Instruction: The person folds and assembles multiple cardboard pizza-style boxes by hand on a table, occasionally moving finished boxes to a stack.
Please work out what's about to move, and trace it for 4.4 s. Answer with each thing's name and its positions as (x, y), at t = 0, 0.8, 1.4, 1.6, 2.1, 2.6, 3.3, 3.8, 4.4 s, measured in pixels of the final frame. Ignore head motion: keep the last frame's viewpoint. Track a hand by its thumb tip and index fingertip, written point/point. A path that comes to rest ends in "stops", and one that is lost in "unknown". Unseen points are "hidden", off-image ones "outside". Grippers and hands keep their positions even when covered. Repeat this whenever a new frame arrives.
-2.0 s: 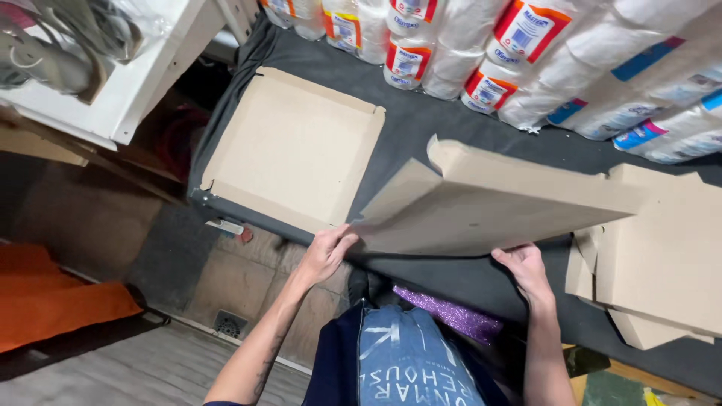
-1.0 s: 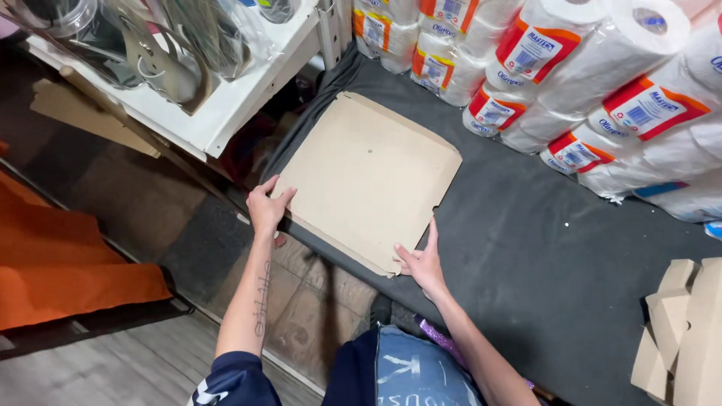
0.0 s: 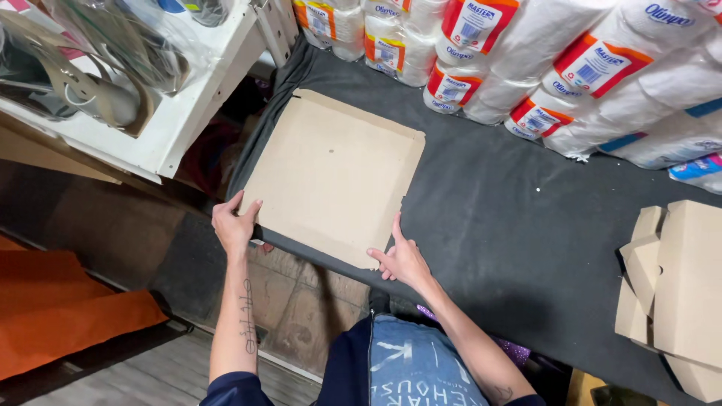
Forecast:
brown cardboard box tray: (694, 282) (694, 282) (694, 282) (694, 282) (694, 282) (693, 276) (476, 260) (507, 201) (473, 219)
left hand: (257, 203)/(237, 193) (289, 156)/(265, 148) (288, 157)/(267, 151) (336, 172)/(342, 160) (625, 313)/(602, 296) (710, 335)/(664, 309) (461, 266)/(451, 245) (441, 216)/(447, 194) (443, 235)/(432, 206)
right hand: (368, 254)/(398, 217) (378, 224)/(398, 204) (382, 226)/(398, 208) (398, 231)/(412, 204) (578, 373)/(584, 364) outside (588, 318)/(582, 304) (608, 289)/(624, 271) (554, 296)/(577, 272)

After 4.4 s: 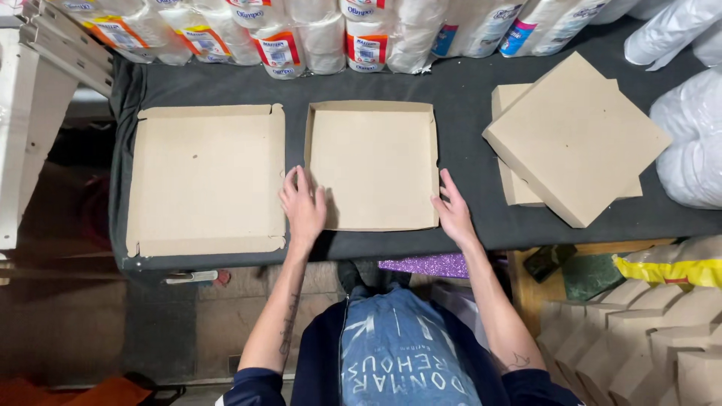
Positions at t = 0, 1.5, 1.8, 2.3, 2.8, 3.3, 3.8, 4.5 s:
brown cardboard box tray: (372, 166) (378, 171) (372, 155) (360, 153) (359, 153) (376, 163) (375, 152) (362, 151)
left hand: (318, 188)/(299, 166) (312, 243)/(323, 211) (365, 237)/(348, 213) (401, 215)/(391, 218) (400, 214)/(389, 218) (314, 238)/(336, 200) (370, 230)/(351, 214) (400, 212)/(395, 215)
right hand: (432, 198)/(443, 170) (462, 215)/(461, 213) (420, 238)/(419, 234) (414, 223)/(415, 219) (420, 219)/(421, 220) (462, 204)/(462, 200) (400, 236)/(397, 228) (416, 216)/(415, 215)

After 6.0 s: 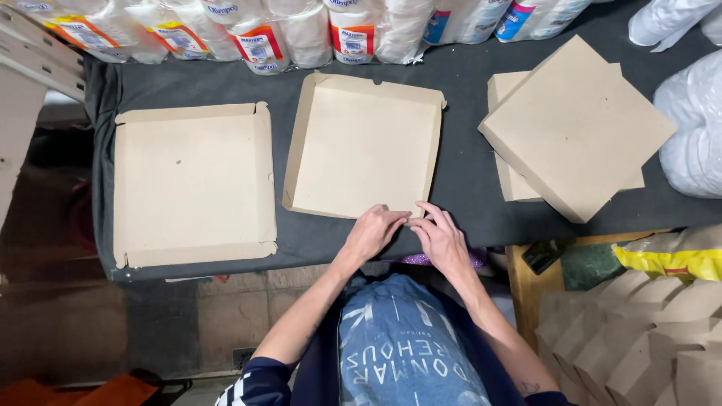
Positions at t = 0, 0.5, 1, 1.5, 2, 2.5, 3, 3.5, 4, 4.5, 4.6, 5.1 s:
brown cardboard box tray: (364, 147) (372, 157) (424, 175) (334, 197) (200, 167) (203, 189) (199, 187) (208, 185) (196, 184) stops
brown cardboard box tray: (576, 127) (576, 127) (576, 127) (576, 127) (576, 127) (576, 127) (576, 127) (576, 127) (576, 127) (559, 129) (556, 128) (493, 164)
left hand: (404, 220)/(410, 216) (374, 235)/(384, 213) (339, 253)/(354, 243) (272, 301)/(248, 253) (111, 247)/(79, 232) (122, 243)/(98, 242) (126, 235)/(96, 227) (134, 198)/(111, 193) (268, 174)/(260, 162) (532, 181)/(524, 179) (534, 175)/(537, 180) (490, 174)/(486, 187)
right hand: (412, 227)/(413, 225) (437, 233)/(439, 230) (428, 206)/(480, 152) (407, 194)/(412, 197) (273, 218)/(288, 176) (241, 235)/(267, 192) (240, 230)/(265, 189) (247, 214)/(266, 186) (382, 203)/(384, 194) (515, 274)/(514, 271) (515, 286)/(513, 284) (547, 270)/(537, 266)

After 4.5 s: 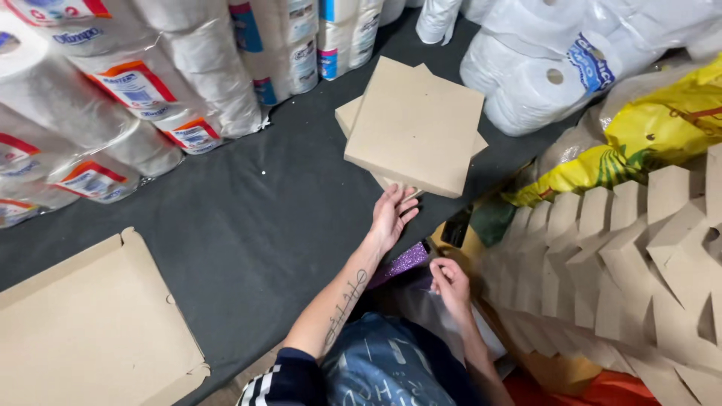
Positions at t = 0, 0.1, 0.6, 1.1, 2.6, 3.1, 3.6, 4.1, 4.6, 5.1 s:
brown cardboard box tray: (415, 126) (413, 126) (380, 177) (324, 239) (268, 230) (254, 218) (269, 218) (272, 211) (268, 212) (282, 211)
left hand: (403, 187)/(399, 186) (403, 180)/(409, 182) (364, 200)/(370, 210) (264, 278)/(268, 282) (329, 281)/(316, 282) (312, 264)/(304, 270) (219, 343)/(222, 299) (315, 284)/(300, 285) (321, 271)/(314, 275) (304, 327)/(298, 285)
right hand: (434, 265)/(433, 263) (439, 275)/(438, 273) (455, 248)/(448, 248) (370, 216)/(379, 200) (343, 278)/(343, 273) (332, 258)/(332, 256) (353, 242)/(352, 240) (330, 281)/(331, 275) (332, 269)/(332, 266) (365, 249)/(364, 247)

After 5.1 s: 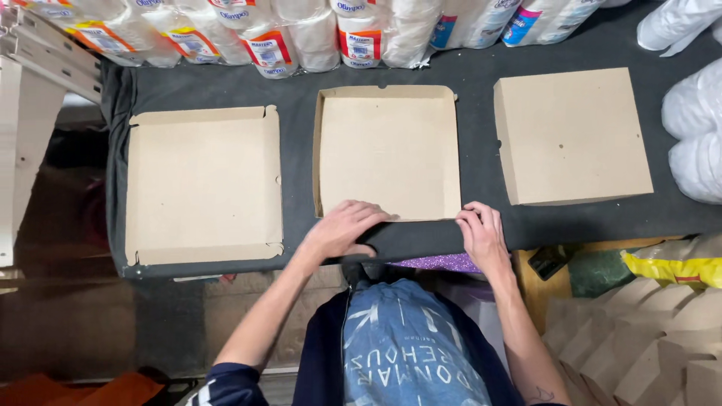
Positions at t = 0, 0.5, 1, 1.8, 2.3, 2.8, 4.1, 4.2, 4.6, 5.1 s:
brown cardboard box tray: (387, 153) (383, 148) (369, 147) (381, 155) (380, 149) (363, 150) (367, 171) (347, 181) (294, 201) (209, 179)
left hand: (375, 258)/(388, 220) (353, 234)/(338, 207) (409, 221)/(395, 221) (312, 236)/(330, 207) (373, 241)/(358, 218) (410, 219)/(399, 222) (282, 227)/(278, 255) (263, 227)/(262, 254) (227, 288)/(211, 271) (115, 222)/(92, 217)
right hand: (460, 222)/(461, 219) (435, 225)/(436, 218) (417, 227)/(419, 223) (456, 222)/(457, 219) (412, 237)/(414, 229) (416, 224)/(419, 221) (429, 210)/(429, 193) (418, 203)/(415, 189) (362, 218)/(366, 190) (247, 224)/(267, 172)

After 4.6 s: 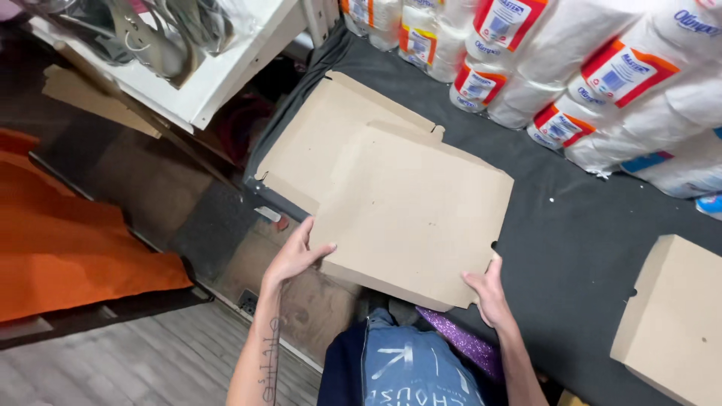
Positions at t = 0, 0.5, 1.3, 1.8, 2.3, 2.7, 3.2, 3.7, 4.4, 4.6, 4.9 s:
brown cardboard box tray: (412, 214) (356, 152) (355, 161) (360, 163) (344, 154) stops
brown cardboard box tray: (679, 321) (679, 321) (679, 321) (679, 321) (679, 321) (679, 321) (684, 318) (536, 270) (531, 194) (519, 217) (522, 217)
left hand: (338, 254)/(332, 230) (280, 143)/(266, 129) (282, 160)/(269, 145) (312, 137)/(293, 123) (418, 203)/(433, 190) (616, 320)/(608, 297) (707, 312)/(668, 305) (519, 248)/(521, 234) (459, 194)/(466, 164) (445, 204)/(464, 183) (481, 253)/(481, 225)
right hand: (468, 270)/(484, 248) (378, 212)/(419, 181) (372, 219)/(407, 195) (381, 206)/(410, 195) (467, 266)/(471, 260) (543, 388)/(543, 386) outside outside/(680, 370) (606, 286)/(615, 266) (617, 296)/(600, 266) (580, 310)/(602, 289)

